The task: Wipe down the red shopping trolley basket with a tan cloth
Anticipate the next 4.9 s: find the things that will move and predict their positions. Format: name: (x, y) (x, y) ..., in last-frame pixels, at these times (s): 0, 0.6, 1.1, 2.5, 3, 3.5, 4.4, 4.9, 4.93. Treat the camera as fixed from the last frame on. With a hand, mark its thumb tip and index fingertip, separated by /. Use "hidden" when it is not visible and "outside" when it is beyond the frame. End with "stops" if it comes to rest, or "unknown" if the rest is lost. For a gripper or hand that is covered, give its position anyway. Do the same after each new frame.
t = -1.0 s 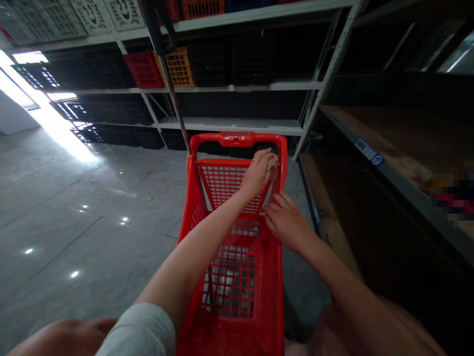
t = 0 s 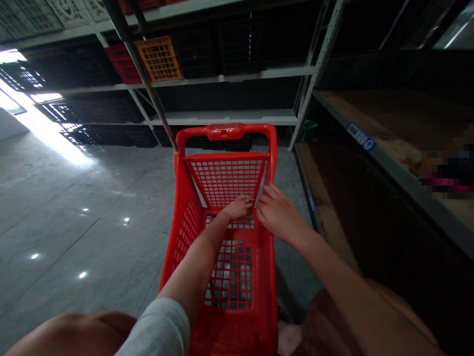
red shopping trolley: (228, 233) (229, 231) (229, 229) (234, 213) (234, 210) (237, 207) (217, 185) (233, 183) (234, 183)
tan cloth: (242, 190) (240, 199) (218, 161) hidden hidden (269, 257) (188, 193) (228, 190) (230, 188)
right hand: (256, 206)/(254, 209) (255, 207)/(256, 212) (256, 208)/(256, 214) (276, 193)/(274, 177) (277, 193)/(278, 177) (273, 210)/(269, 189) (207, 255)/(203, 253) (227, 191)/(216, 196) (230, 188)/(218, 195)

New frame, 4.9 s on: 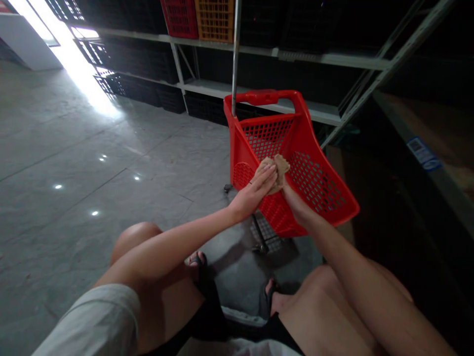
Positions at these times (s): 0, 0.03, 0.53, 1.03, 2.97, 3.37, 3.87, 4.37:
red shopping trolley: (285, 166) (285, 166) (288, 164) (289, 162) (277, 167) (274, 167) (277, 167) (284, 163)
tan cloth: (275, 171) (277, 170) (269, 186) (302, 180) (279, 179) (351, 206) (316, 200) (316, 187)
left hand: (259, 191)/(275, 176) (258, 187)/(276, 173) (261, 189)/(274, 185) (292, 189)/(301, 185) (256, 156)/(241, 158) (255, 158)/(243, 157) (261, 164)/(248, 162) (277, 166)/(262, 164)
right hand: (279, 171)/(260, 174) (283, 170)/(262, 173) (313, 168)/(292, 182) (315, 174)/(307, 186) (282, 181)/(275, 173) (346, 220)/(343, 202) (305, 201)/(319, 194) (307, 191)/(307, 181)

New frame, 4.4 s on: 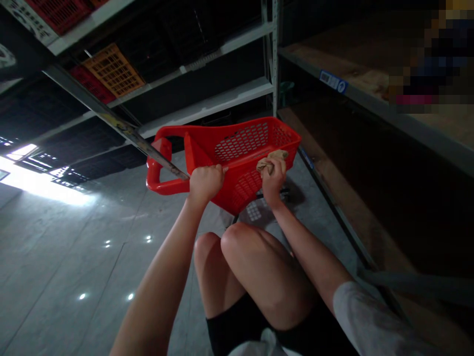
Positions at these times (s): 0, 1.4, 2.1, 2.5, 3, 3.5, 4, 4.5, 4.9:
red shopping trolley: (230, 162) (230, 157) (227, 157) (229, 156) (229, 156) (226, 159) (220, 165) (216, 167) (217, 168)
tan cloth: (273, 161) (244, 183) (238, 192) (228, 163) (239, 175) (268, 153) (299, 147) (279, 165) (271, 158)
left hand: (224, 169)/(216, 174) (193, 163)/(186, 162) (207, 161)/(199, 166) (205, 162)/(198, 167) (202, 165)/(194, 168) (196, 168)/(190, 176) (243, 167)/(240, 172) (235, 171)/(227, 176) (236, 169)/(230, 174)
right hand: (268, 170)/(263, 161) (243, 189)/(241, 191) (234, 197)/(235, 203) (224, 179)/(221, 182) (240, 182)/(239, 183) (257, 169)/(258, 164) (297, 149)/(302, 145) (276, 165)/(277, 167) unknown

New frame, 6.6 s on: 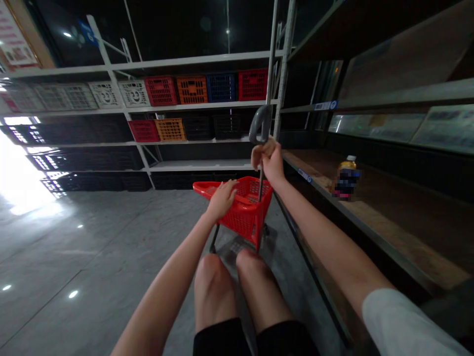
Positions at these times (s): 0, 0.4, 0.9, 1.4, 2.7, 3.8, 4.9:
tan cloth: (261, 153) (268, 199) (262, 198) (232, 195) (250, 202) (278, 184) (253, 217)
left hand: (235, 191)/(240, 184) (223, 190)/(223, 193) (214, 190)/(212, 195) (227, 197)/(223, 204) (244, 199)/(242, 203) (254, 203)/(256, 213) (251, 222)/(251, 217)
right hand: (261, 156)/(264, 141) (266, 204)/(262, 197) (269, 205)/(257, 195) (238, 199)/(227, 192) (246, 198)/(239, 193) (281, 185)/(274, 184) unknown

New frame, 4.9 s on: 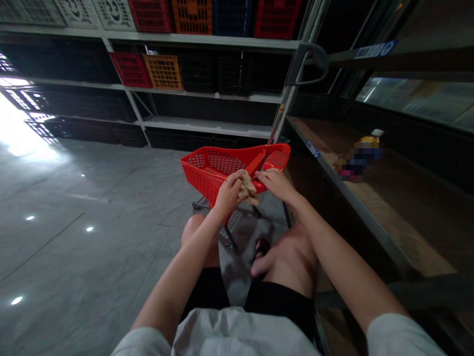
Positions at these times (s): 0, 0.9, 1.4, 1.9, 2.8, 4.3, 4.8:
red shopping trolley: hidden (237, 178) (239, 178) (239, 175) (241, 179) (247, 191) (250, 186)
tan cloth: (247, 187) (229, 202) (237, 184) (240, 169) hidden (286, 187) (279, 184)
left hand: (244, 191)/(244, 187) (232, 205)/(232, 193) (244, 198)/(238, 185) (246, 185)/(244, 170) unknown

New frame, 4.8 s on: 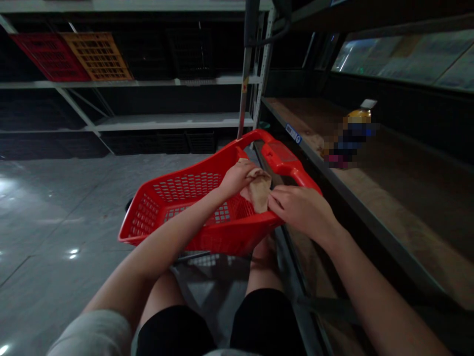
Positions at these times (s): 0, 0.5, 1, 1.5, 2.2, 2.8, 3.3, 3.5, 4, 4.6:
red shopping trolley: (216, 203) (220, 196) (221, 188) (227, 190) (222, 197) (215, 205) (214, 192) (214, 186) (216, 180) (218, 182)
tan cloth: (257, 188) (253, 189) (251, 157) (259, 183) (216, 205) (193, 220) (155, 222) (161, 229) (174, 214) (195, 214)
left hand: (254, 176)/(261, 172) (255, 190)/(266, 186) (250, 147)/(251, 149) (261, 196)/(270, 195) (206, 211)/(212, 204) (199, 234)/(208, 221) (153, 240)/(161, 232) (166, 239)/(168, 228) (170, 224)/(174, 215) (190, 216)/(192, 211)
right hand: (270, 197)/(272, 205) (267, 192)/(267, 199) (270, 181)/(262, 186) (278, 184)/(269, 192) (276, 178)/(278, 182) (209, 214)/(221, 213) (197, 207)/(205, 206) (184, 214)/(188, 207) (195, 212)/(190, 204) (238, 189)/(235, 186)

